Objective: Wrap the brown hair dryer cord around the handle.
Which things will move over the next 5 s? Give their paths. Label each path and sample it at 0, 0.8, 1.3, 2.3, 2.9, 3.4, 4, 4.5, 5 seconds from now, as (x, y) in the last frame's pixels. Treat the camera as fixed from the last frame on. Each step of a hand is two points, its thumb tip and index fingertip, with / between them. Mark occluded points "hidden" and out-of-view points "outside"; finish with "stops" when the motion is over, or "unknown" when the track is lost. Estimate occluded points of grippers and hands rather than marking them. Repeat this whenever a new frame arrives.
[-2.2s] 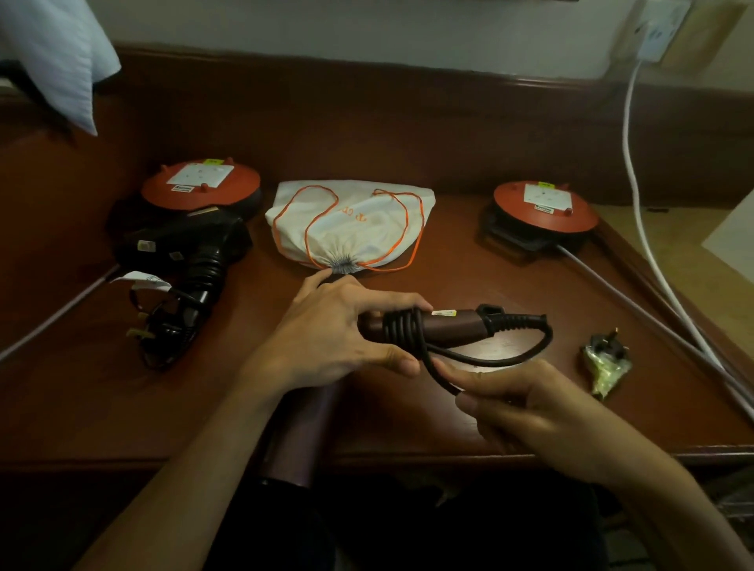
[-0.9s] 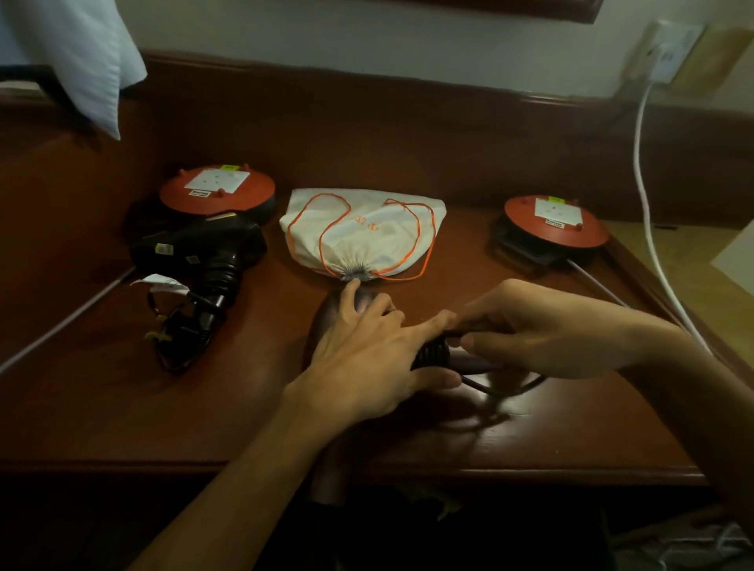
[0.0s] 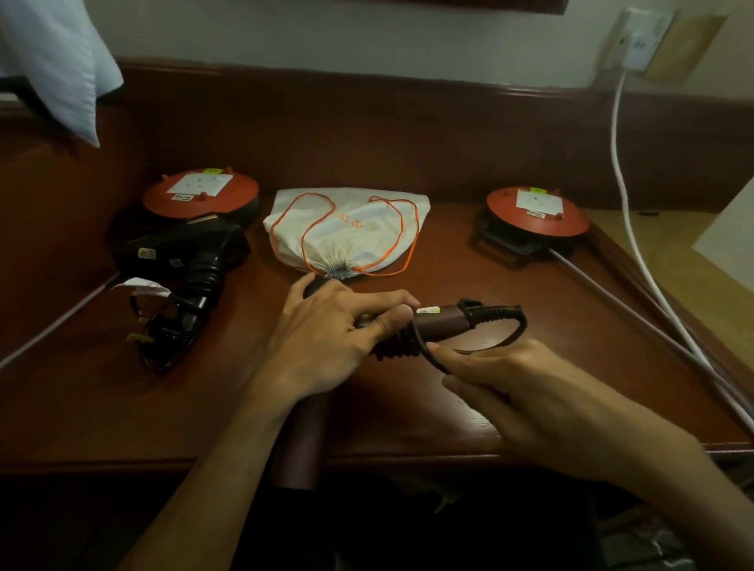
brown hair dryer with cord: (330, 371) (337, 387) (335, 369) (334, 366) (320, 356) (318, 351) (323, 356) (309, 350) (289, 328)
left hand: (414, 308)/(422, 290) (451, 387)/(447, 331) (450, 354)/(419, 319) (441, 343)/(425, 301) (425, 329)/(413, 300) (421, 327)/(410, 302) (424, 333)/(408, 303) (410, 352)/(402, 312) (392, 321)/(385, 304)
right hand: (445, 382)/(413, 353) (471, 366)/(480, 365) (452, 324)/(426, 312) (466, 356)/(477, 312) (478, 337)/(474, 298) (468, 344)/(466, 305) (467, 349)/(465, 314) (475, 322)/(463, 302) (439, 342)/(442, 311)

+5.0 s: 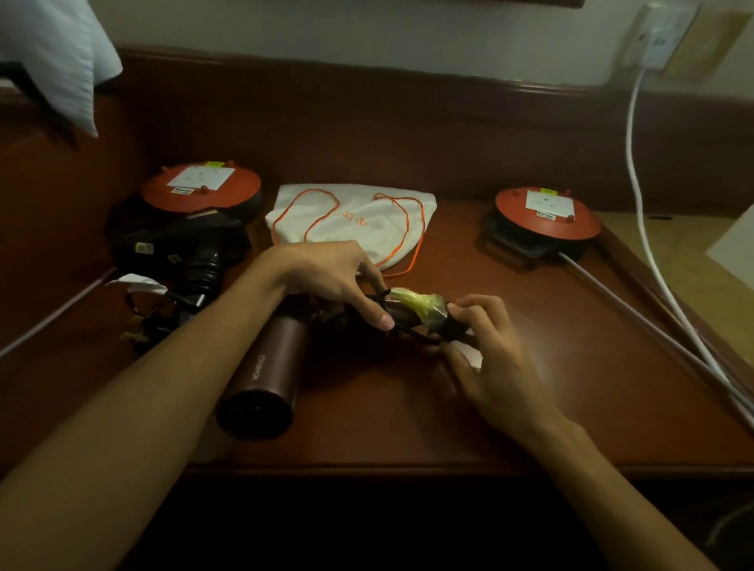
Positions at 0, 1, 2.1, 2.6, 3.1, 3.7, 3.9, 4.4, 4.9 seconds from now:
brown hair dryer with cord: (289, 330) (302, 335) (302, 330) (292, 328) (296, 319) (295, 319) (295, 316) (294, 315) (295, 310)
left hand: (396, 325)/(389, 306) (399, 338)/(395, 305) (414, 292)/(438, 271) (428, 301)/(436, 303) (432, 278)/(429, 292) (424, 290)/(428, 290) (427, 287)/(441, 272) (430, 294)/(445, 276) (430, 292)/(434, 297)
right hand: (444, 347)/(448, 315) (449, 355)/(458, 311) (443, 349)/(478, 276) (459, 321)/(464, 310) (451, 345)/(449, 328) (447, 332)/(455, 315) (455, 321)/(457, 310) (456, 319)/(455, 310) (464, 312)/(456, 302)

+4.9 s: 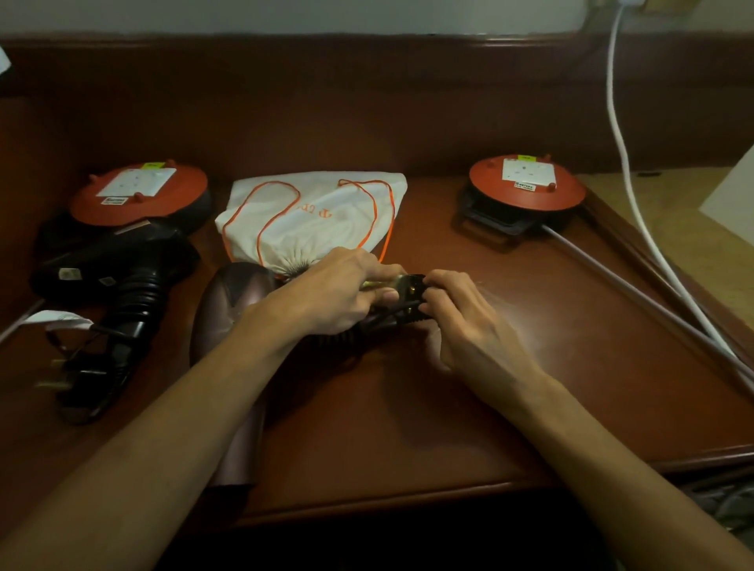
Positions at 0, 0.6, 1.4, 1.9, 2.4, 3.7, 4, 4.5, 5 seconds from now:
brown hair dryer with cord: (245, 330) (256, 331) (252, 333) (261, 326) (260, 326) (264, 318) stops
left hand: (399, 291)/(404, 295) (401, 293)/(422, 274) (407, 270)/(426, 254) (418, 288)/(432, 268) (429, 313)/(444, 281) (438, 298)/(421, 274) (426, 336)/(427, 275) (414, 328)/(428, 282) (417, 328)/(430, 281)
right hand: (438, 310)/(429, 299) (446, 289)/(440, 291) (455, 293)/(439, 282) (440, 313)/(437, 304) (439, 315)/(443, 295) (415, 322)/(412, 265) (421, 323)/(426, 271) (420, 321)/(425, 289) (416, 345)/(429, 270)

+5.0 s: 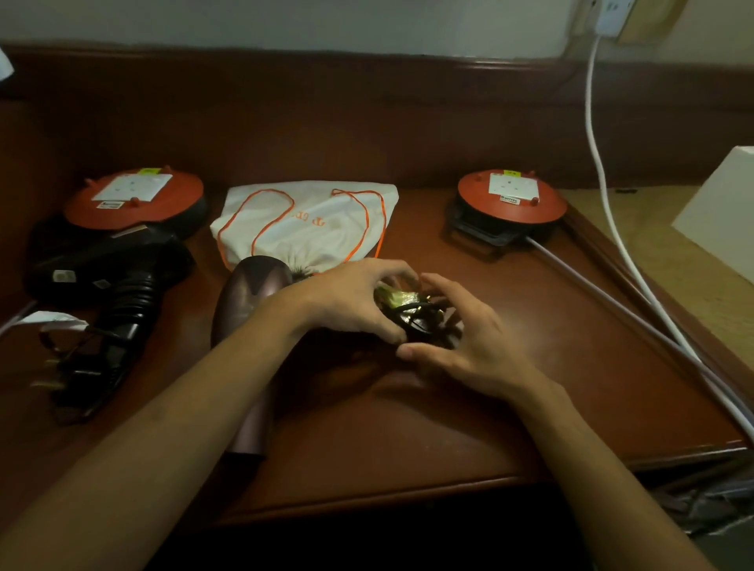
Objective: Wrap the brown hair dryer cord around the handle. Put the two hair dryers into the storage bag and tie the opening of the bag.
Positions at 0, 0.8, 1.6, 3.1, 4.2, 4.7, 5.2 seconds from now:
brown hair dryer with cord: (259, 316) (327, 318) (540, 264) stops
left hand: (406, 333)/(419, 288) (338, 321)/(302, 253) (519, 270)/(525, 222) (300, 271)/(294, 263) (272, 274)/(278, 262) (265, 276)/(276, 257) (255, 272)/(260, 249)
right hand: (405, 349)/(418, 278) (383, 352)/(388, 302) (531, 300)/(562, 253) (338, 261)/(346, 256) (350, 262)/(345, 256) (364, 259)/(364, 236) (372, 248)/(375, 218)

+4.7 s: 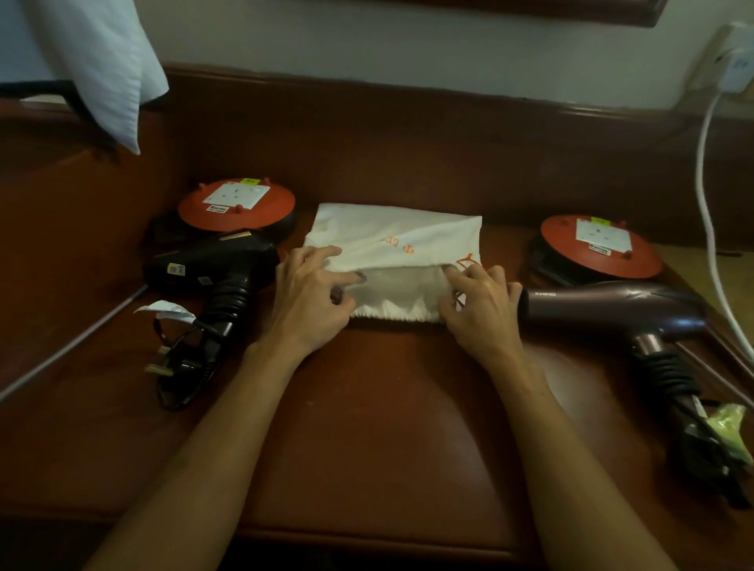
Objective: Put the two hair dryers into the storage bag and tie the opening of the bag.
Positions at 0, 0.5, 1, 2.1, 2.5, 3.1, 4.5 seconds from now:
brown hair dryer with cord: (639, 321) (639, 321) (639, 321) (639, 321) (639, 321) (639, 321) (658, 332)
white drawstring storage bag: (397, 257) (398, 253) (395, 253) (401, 248) (398, 250) (400, 263) (415, 297)
left hand: (348, 294)/(360, 276) (340, 288)/(348, 267) (332, 286)/(340, 274) (299, 278)/(300, 234) (298, 258)/(287, 242) (298, 290)/(300, 260) (473, 326)/(468, 322)
right hand: (445, 291)/(446, 268) (456, 281)/(462, 252) (467, 274)/(475, 259) (491, 281)/(497, 255) (498, 273)/(493, 260) (503, 296)/(502, 280) (632, 379)/(693, 296)

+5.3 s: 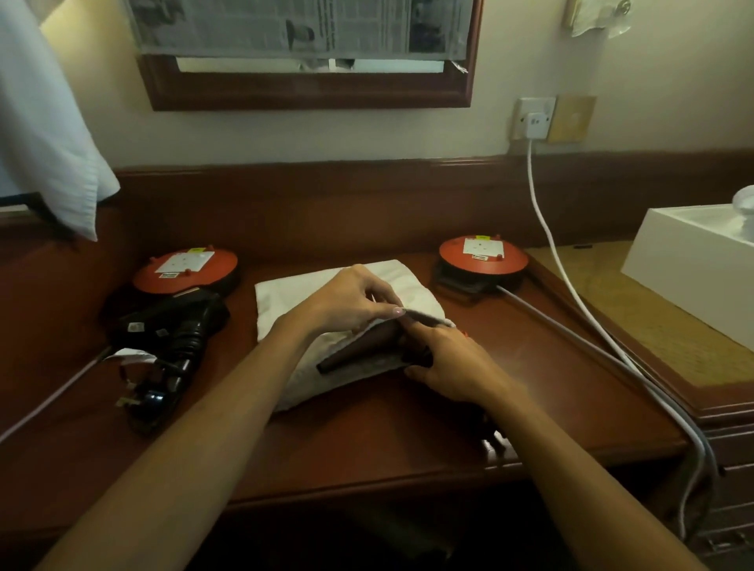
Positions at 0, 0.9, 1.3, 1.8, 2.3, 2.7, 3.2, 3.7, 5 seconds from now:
brown hair dryer with cord: (389, 338) (400, 349) (395, 355) (397, 322) hidden hidden hidden hidden hidden
white drawstring storage bag: (342, 330) (341, 323) (339, 326) (341, 326) (360, 330) (357, 332) (357, 330) (364, 333) (357, 320)
left hand: (401, 310)/(403, 312) (425, 303)/(429, 302) (422, 281)/(424, 280) (417, 282)/(420, 281) (328, 294)/(318, 293) (336, 318)/(313, 301) (340, 320)/(319, 299) (345, 321)/(322, 300) (253, 306)/(238, 290)
right hand: (407, 368)/(396, 309) (390, 332)/(392, 325) (383, 377)/(388, 321) (394, 330)/(405, 305) (386, 353)/(369, 332) (369, 309)/(365, 290) (371, 316)/(368, 284) (395, 305)/(381, 279) (339, 339)/(346, 334)

